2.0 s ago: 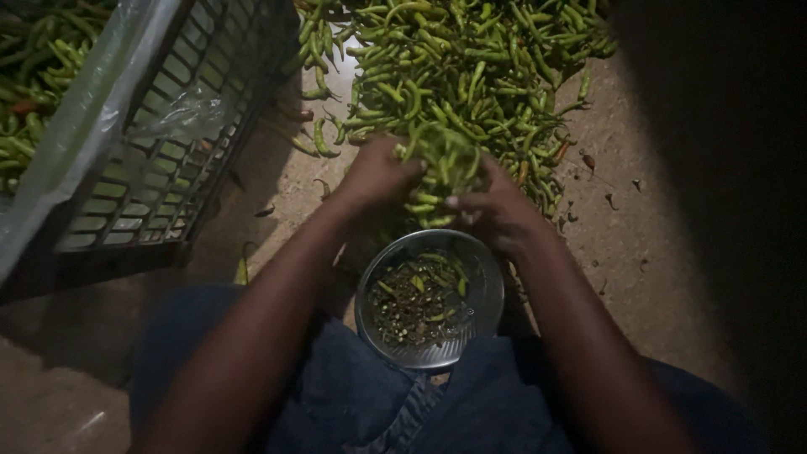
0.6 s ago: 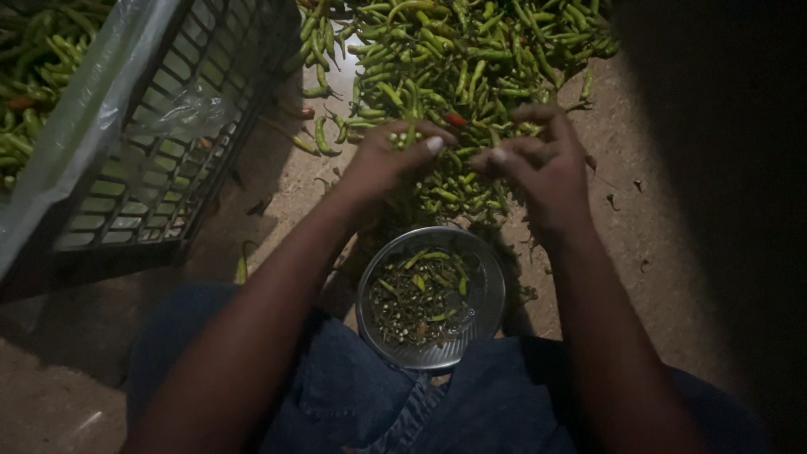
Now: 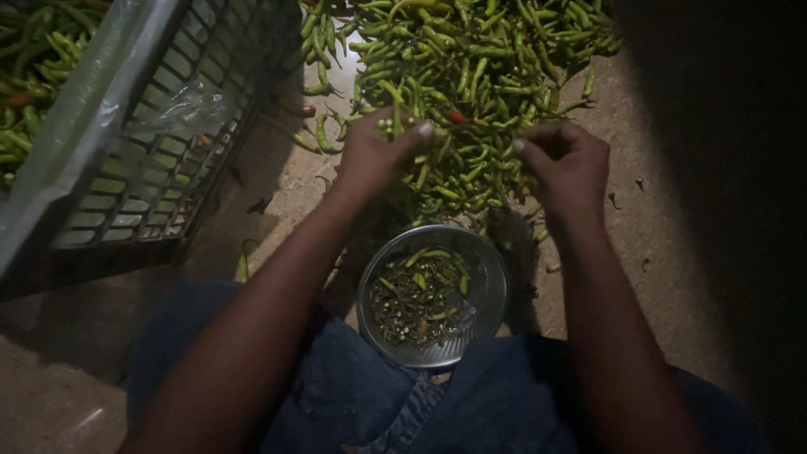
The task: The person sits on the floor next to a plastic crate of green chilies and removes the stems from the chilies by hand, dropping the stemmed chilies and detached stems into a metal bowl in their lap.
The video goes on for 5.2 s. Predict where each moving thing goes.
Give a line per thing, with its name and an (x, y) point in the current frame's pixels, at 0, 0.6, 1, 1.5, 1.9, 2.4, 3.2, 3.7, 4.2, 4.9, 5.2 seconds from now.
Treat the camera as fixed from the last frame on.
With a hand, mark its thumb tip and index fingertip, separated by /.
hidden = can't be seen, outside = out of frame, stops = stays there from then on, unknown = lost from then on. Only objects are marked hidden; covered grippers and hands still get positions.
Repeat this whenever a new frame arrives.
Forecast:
bunch of green chilies: (395, 124) (409, 141) (431, 165) (434, 170) (413, 154) (403, 150) (406, 148) (408, 148) (412, 146) (390, 137) (389, 138)
left hand: (428, 127)/(424, 129) (439, 147)/(436, 144) (459, 178)/(458, 158) (460, 186)/(444, 197) (430, 145)/(441, 138) (425, 138)/(425, 144) (432, 141)/(433, 146) (442, 161)/(437, 157) (445, 154)/(441, 160) (415, 121)/(415, 126) (416, 122)/(412, 131)
right hand: (514, 150)/(518, 142) (471, 182)/(470, 170) (483, 154)/(483, 154) (488, 157)/(493, 158) (473, 171)/(482, 150) (461, 196)/(461, 174) (467, 169)/(465, 164) (472, 162)/(472, 165) (503, 144)/(506, 149) (494, 147)/(510, 124) (465, 196)/(467, 178)

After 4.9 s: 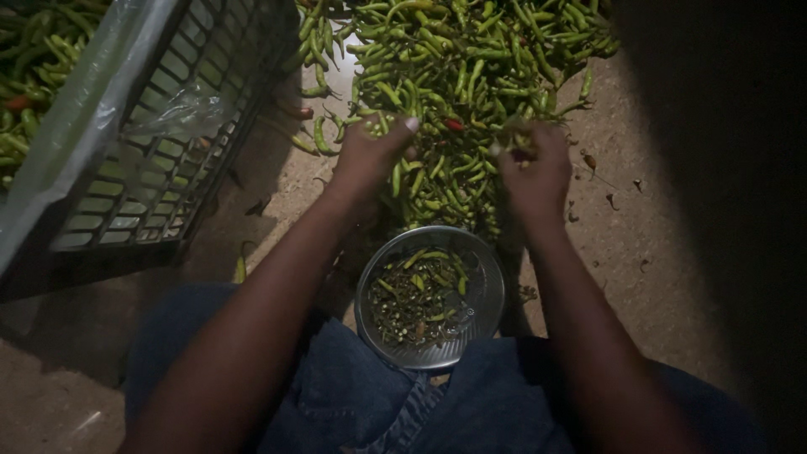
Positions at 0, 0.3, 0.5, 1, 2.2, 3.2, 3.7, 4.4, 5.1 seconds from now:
bunch of green chilies: (388, 139) (388, 139) (385, 138) (421, 158) (404, 162) (396, 138) (398, 140) (421, 162) (401, 157)
left hand: (413, 123)/(413, 128) (415, 124)/(411, 132) (417, 128)/(412, 132) (452, 178)/(450, 173) (425, 141)/(430, 142) (420, 141)/(405, 136) (419, 147)/(400, 134) (448, 177)/(433, 174) (433, 145)/(440, 138)
right hand: (493, 148)/(508, 125) (464, 197)/(465, 179) (467, 184)/(473, 176) (468, 168)/(467, 159) (483, 187)/(490, 176) (451, 210)/(424, 178) (452, 205)/(432, 177) (459, 170)/(459, 164) (548, 138)/(556, 125)

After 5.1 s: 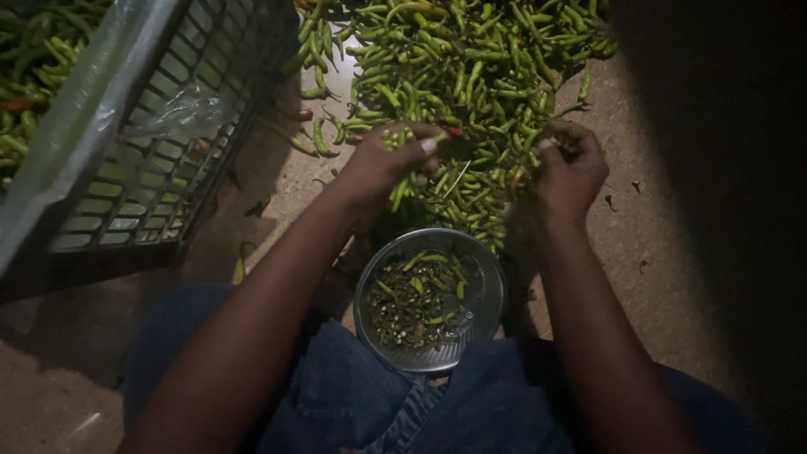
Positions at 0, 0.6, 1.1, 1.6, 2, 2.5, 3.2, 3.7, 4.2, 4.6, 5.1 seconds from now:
bunch of green chilies: (400, 158) (399, 159) (402, 160) (408, 156) (420, 158) (406, 162) (419, 163) (425, 173) (410, 172) (416, 170) (425, 177)
left hand: (432, 146)/(439, 139) (425, 140)/(425, 138) (429, 150)/(430, 146) (438, 154)/(441, 144) (452, 166)/(449, 163) (431, 132)/(436, 154) (449, 175)/(447, 173) (455, 192)/(447, 193) (440, 148)/(442, 158) (441, 159)/(446, 160) (454, 184)/(451, 186)
right hand: (547, 140)/(555, 126) (477, 184)/(486, 164) (478, 191)/(485, 170) (471, 175)/(466, 167) (479, 167)/(485, 170) (470, 196)/(476, 187) (465, 171)/(460, 166) (481, 164)/(484, 167) (484, 197)/(498, 186) (489, 171)/(493, 171) (473, 163)/(474, 165)

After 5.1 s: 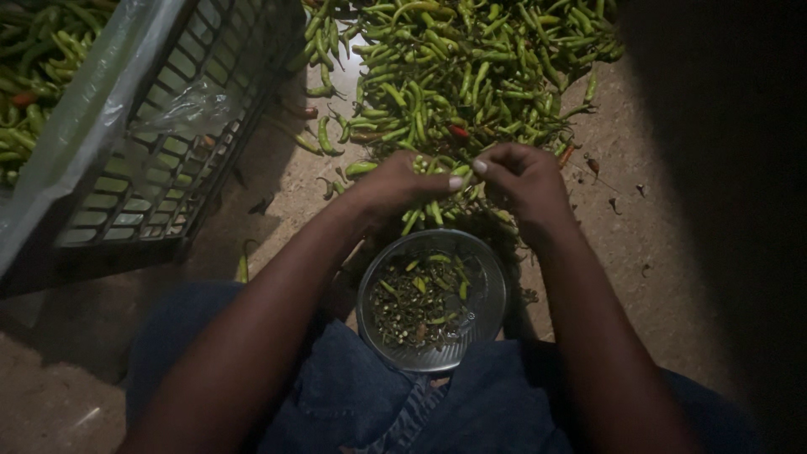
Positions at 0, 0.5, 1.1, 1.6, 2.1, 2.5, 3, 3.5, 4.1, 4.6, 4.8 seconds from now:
bunch of green chilies: (429, 177) (421, 172) (422, 164) (413, 161) (408, 164) (408, 165) (407, 164) (432, 171) (420, 170) (430, 151) (405, 153)
left hand: (457, 184)/(454, 186) (446, 171)/(446, 165) (450, 168)/(451, 154) (440, 148)/(439, 150) (424, 135)/(423, 138) (427, 142)/(433, 145) (422, 147)/(429, 145) (462, 185)/(457, 177) (444, 156)/(450, 156) (451, 163)/(454, 146) (432, 133)/(428, 127)
right hand: (476, 164)/(478, 166) (457, 184)/(454, 184) (458, 187)/(462, 190) (520, 143)/(528, 136) (504, 215)/(526, 211) (516, 227)/(533, 212) (499, 152)/(499, 150) (474, 170)/(481, 159) (452, 188)/(451, 187) (484, 169)/(480, 180) (489, 167)/(499, 172)

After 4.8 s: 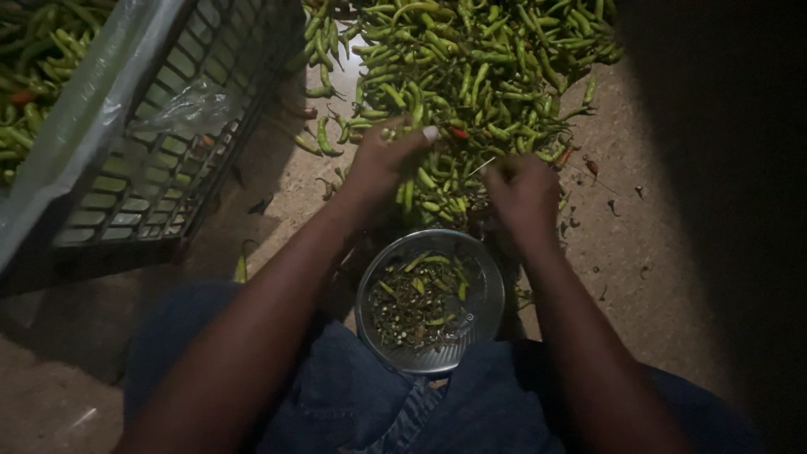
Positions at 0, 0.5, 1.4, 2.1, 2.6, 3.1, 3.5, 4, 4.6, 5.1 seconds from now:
bunch of green chilies: (405, 154) (411, 153) (419, 155) (420, 158) (418, 155) (419, 156) (423, 158) (418, 155) (432, 154) (424, 158)
left hand: (431, 134)/(427, 128) (441, 148)/(441, 143) (449, 157)/(443, 156) (448, 161)/(446, 149) (442, 159)/(439, 150) (443, 158)/(439, 146) (449, 166)/(448, 152) (449, 153)/(453, 149) (460, 170)/(460, 169) (452, 162)/(460, 154)
right hand: (489, 168)/(498, 173) (468, 207)/(489, 191) (531, 128)/(512, 147) (454, 204)/(468, 156) (471, 188)/(481, 172) (479, 167)/(468, 162) (472, 170)/(470, 168) (468, 173)/(468, 174) (500, 151)/(500, 160) (485, 172)/(482, 147)

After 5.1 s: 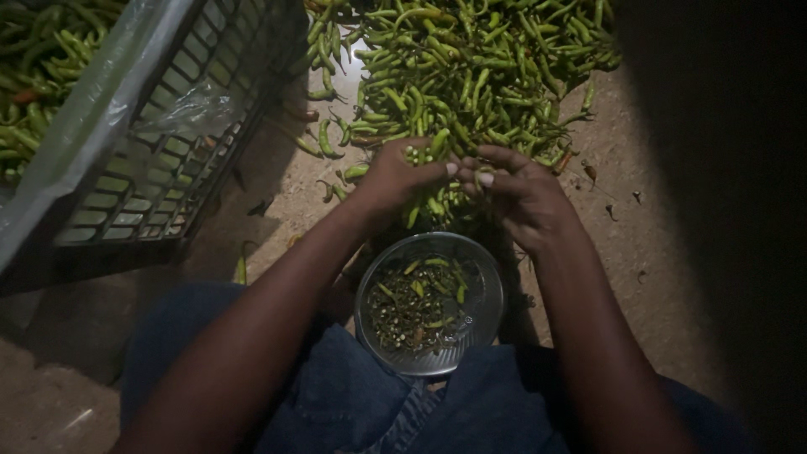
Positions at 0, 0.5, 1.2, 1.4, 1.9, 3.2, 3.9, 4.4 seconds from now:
left hand: (451, 166)/(459, 158) (457, 173)/(455, 166) (450, 168)/(449, 159) (442, 162)/(444, 154) (455, 181)/(459, 166) (446, 163)/(445, 159) (449, 166)/(450, 141) unknown
right hand: (484, 176)/(481, 151) (475, 168)/(482, 166) (463, 177)/(460, 176) (469, 176)/(467, 182) (474, 176)/(478, 183) (454, 182)/(458, 176) (470, 180)/(474, 184) (499, 162)/(500, 164)

